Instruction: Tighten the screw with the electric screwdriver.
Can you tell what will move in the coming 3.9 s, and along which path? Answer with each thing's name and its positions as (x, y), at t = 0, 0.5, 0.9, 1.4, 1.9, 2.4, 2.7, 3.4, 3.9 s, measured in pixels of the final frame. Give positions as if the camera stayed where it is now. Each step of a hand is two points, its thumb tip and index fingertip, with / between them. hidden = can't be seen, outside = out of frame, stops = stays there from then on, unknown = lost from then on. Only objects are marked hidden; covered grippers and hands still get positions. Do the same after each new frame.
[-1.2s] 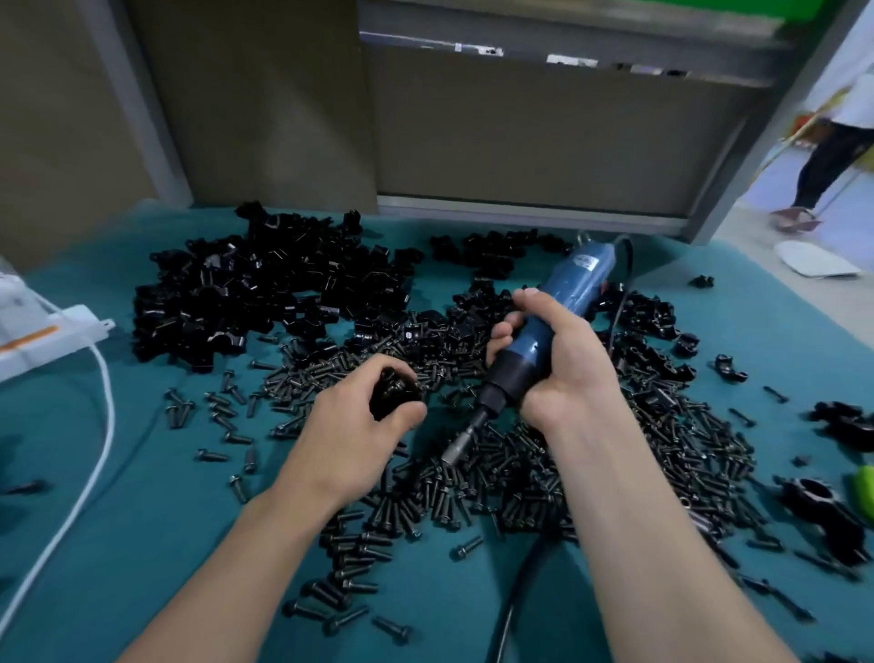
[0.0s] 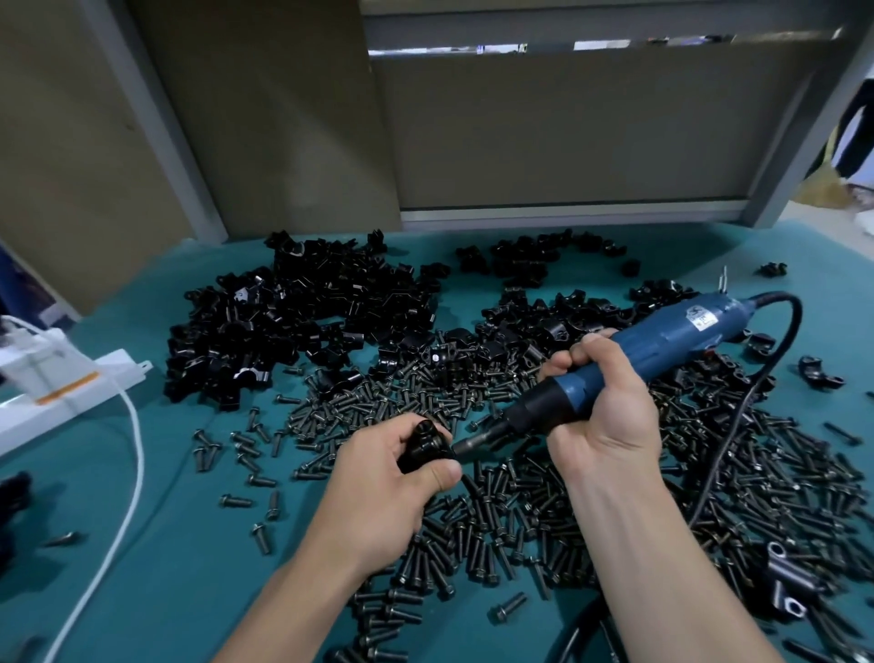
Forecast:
blue electric screwdriver: (615, 364) (609, 367) (608, 369) (605, 366) (613, 373) (607, 370) (615, 361) (572, 364) (476, 414)
black metal clamp with screws: (425, 446) (422, 446) (424, 447) (422, 445) (429, 449) (427, 447) (431, 451) (329, 394) (169, 418)
left hand: (448, 464)/(445, 458) (450, 462)/(447, 458) (453, 464)/(461, 434) (446, 460)/(447, 451) (460, 472)/(459, 450) (463, 459)/(452, 455) (468, 468)/(435, 485) (367, 406)/(364, 385) (201, 391)/(200, 381)
right hand: (564, 338)/(593, 336) (563, 338)/(585, 335) (559, 341)/(584, 336) (563, 343)/(585, 330) (594, 331)/(600, 305) (576, 332)/(596, 321) (583, 330)/(602, 321) (543, 374)/(569, 361) (199, 441)/(154, 436)

